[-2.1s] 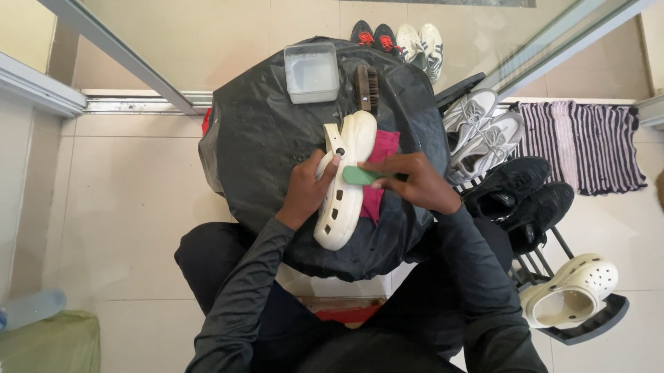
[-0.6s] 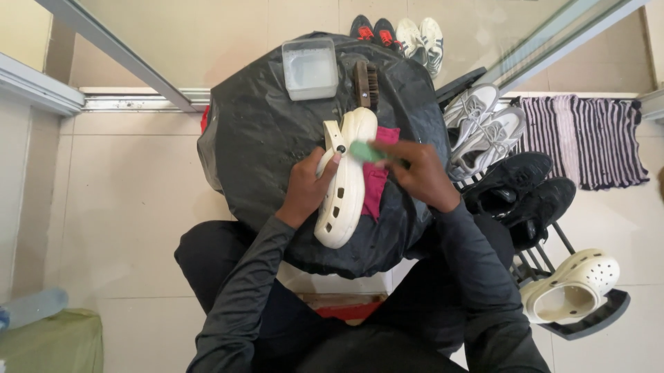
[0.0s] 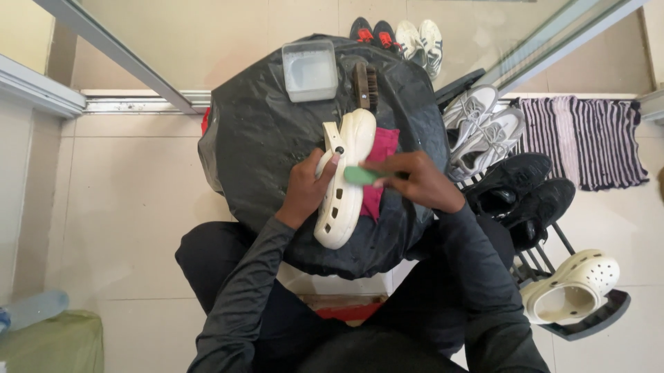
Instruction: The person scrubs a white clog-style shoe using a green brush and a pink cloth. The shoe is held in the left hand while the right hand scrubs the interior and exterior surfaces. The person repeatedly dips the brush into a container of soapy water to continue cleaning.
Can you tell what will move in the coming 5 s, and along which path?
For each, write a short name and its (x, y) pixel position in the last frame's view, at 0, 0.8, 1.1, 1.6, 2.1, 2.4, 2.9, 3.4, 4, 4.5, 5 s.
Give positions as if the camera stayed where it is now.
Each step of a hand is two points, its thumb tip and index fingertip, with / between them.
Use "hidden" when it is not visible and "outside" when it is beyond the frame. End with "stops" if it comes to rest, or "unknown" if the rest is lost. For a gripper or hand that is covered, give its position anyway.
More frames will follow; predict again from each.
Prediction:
green scrub brush: (372, 177) (375, 165) (374, 181) (374, 179) (372, 196) (370, 202) (376, 162) (376, 157) (373, 168) (375, 174) (385, 140)
right hand: (371, 190)/(366, 172) (371, 178)/(367, 157) (373, 195)/(367, 179) (373, 189)/(366, 173) (371, 207)/(361, 190) (371, 213)/(357, 196) (376, 172)/(369, 160) (374, 168)/(375, 153) (370, 177)/(368, 159) (369, 182)/(363, 163) (384, 155)/(384, 134)

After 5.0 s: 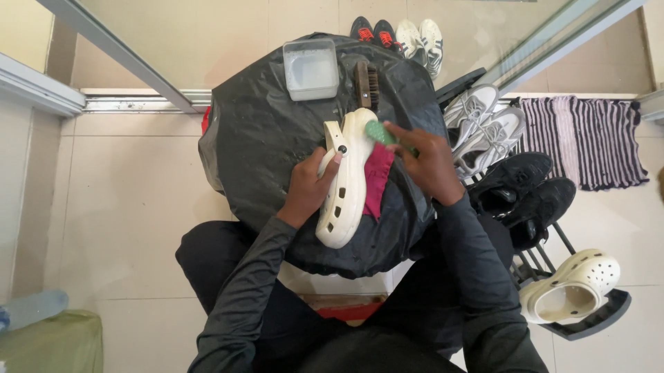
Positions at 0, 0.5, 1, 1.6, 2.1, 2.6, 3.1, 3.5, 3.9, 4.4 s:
green scrub brush: (387, 139) (382, 165) (393, 136) (372, 139) (368, 124) (372, 139) (369, 184) (370, 191) (368, 186) (377, 152)
right hand: (387, 154)/(387, 133) (376, 176)/(372, 155) (388, 150)/(391, 128) (376, 147)/(367, 132) (378, 134)/(368, 120) (374, 148)/(368, 133) (370, 195)/(362, 180) (373, 204)/(365, 187) (368, 200)/(363, 188) (380, 160)/(374, 145)

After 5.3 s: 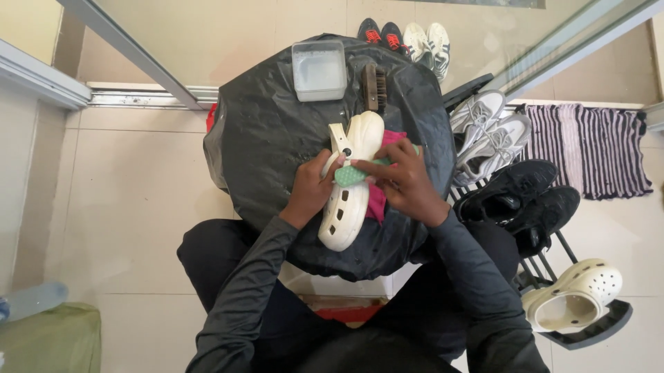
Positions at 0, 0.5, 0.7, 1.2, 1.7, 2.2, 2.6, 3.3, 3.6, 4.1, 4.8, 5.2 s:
green scrub brush: (362, 171) (377, 159) (364, 172) (378, 158) (375, 162) (366, 178) (372, 167) (370, 166) (373, 168) (368, 185) (366, 196) (373, 197)
left hand: (341, 157)/(333, 170) (340, 155)/(344, 169) (339, 155)/(345, 168) (342, 155)/(347, 167) (339, 155)/(345, 167) (344, 156)/(349, 166) (346, 154)/(351, 165) (342, 154)/(348, 165) stops
right hand: (366, 179)/(357, 166) (378, 166)/(373, 153) (368, 178)/(362, 164) (380, 167)/(375, 153) (381, 168)/(373, 156) (368, 186)/(362, 171) (376, 174)/(369, 162) (376, 172)/(368, 160) (379, 172)/(370, 163) (379, 184)/(363, 177) (371, 200)/(362, 189) (374, 205)/(364, 191)

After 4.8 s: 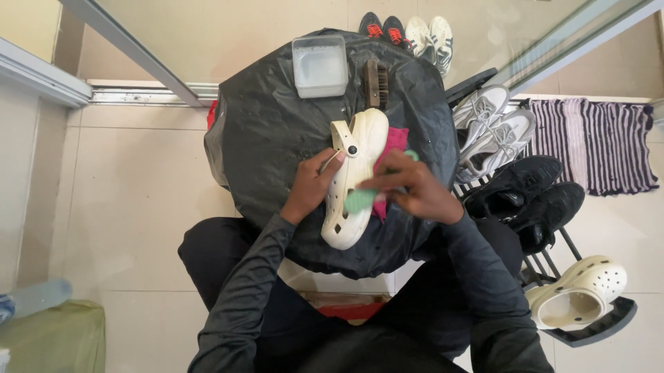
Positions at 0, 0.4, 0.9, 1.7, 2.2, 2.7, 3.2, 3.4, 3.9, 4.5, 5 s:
green scrub brush: (368, 194) (375, 194) (379, 179) (379, 188) (377, 196) (377, 185) (376, 189) (377, 186) (372, 177) (383, 164) (378, 179)
right hand: (373, 198)/(363, 186) (376, 203)/(366, 188) (381, 188)/(375, 171) (382, 198)/(372, 182) (380, 204)/(368, 188) (381, 192)/(371, 175) (388, 186)/(371, 182) (386, 186)/(366, 172) (380, 185)/(368, 166) (385, 176)/(379, 156) (381, 188)/(373, 171)

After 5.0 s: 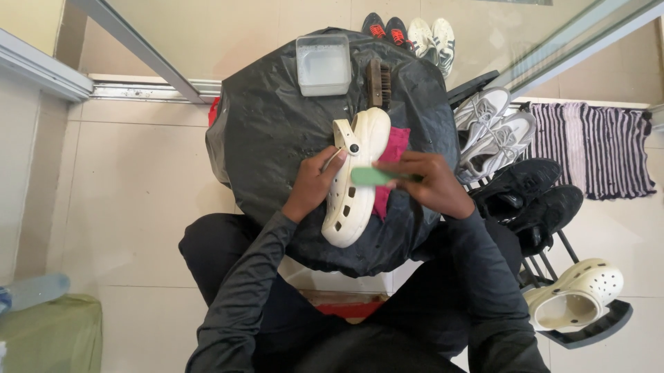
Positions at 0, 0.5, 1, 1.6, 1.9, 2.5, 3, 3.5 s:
green scrub brush: (380, 177) (381, 189) (390, 156) (385, 168) (383, 179) (383, 184) (388, 171) (386, 178)
left hand: (345, 150)/(350, 163) (344, 152)/(348, 165) (345, 152)/(349, 163) (346, 150)/(351, 161) (343, 151)/(349, 162) (341, 152)/(347, 162) (339, 152)/(346, 158) (343, 155)/(337, 172)
right hand: (383, 187)/(376, 169) (386, 198)/(378, 181) (395, 168)/(392, 148) (388, 179)/(383, 162) (384, 190)/(376, 171) (389, 194)/(379, 177) (390, 179)/(383, 159) (391, 189)/(381, 164)

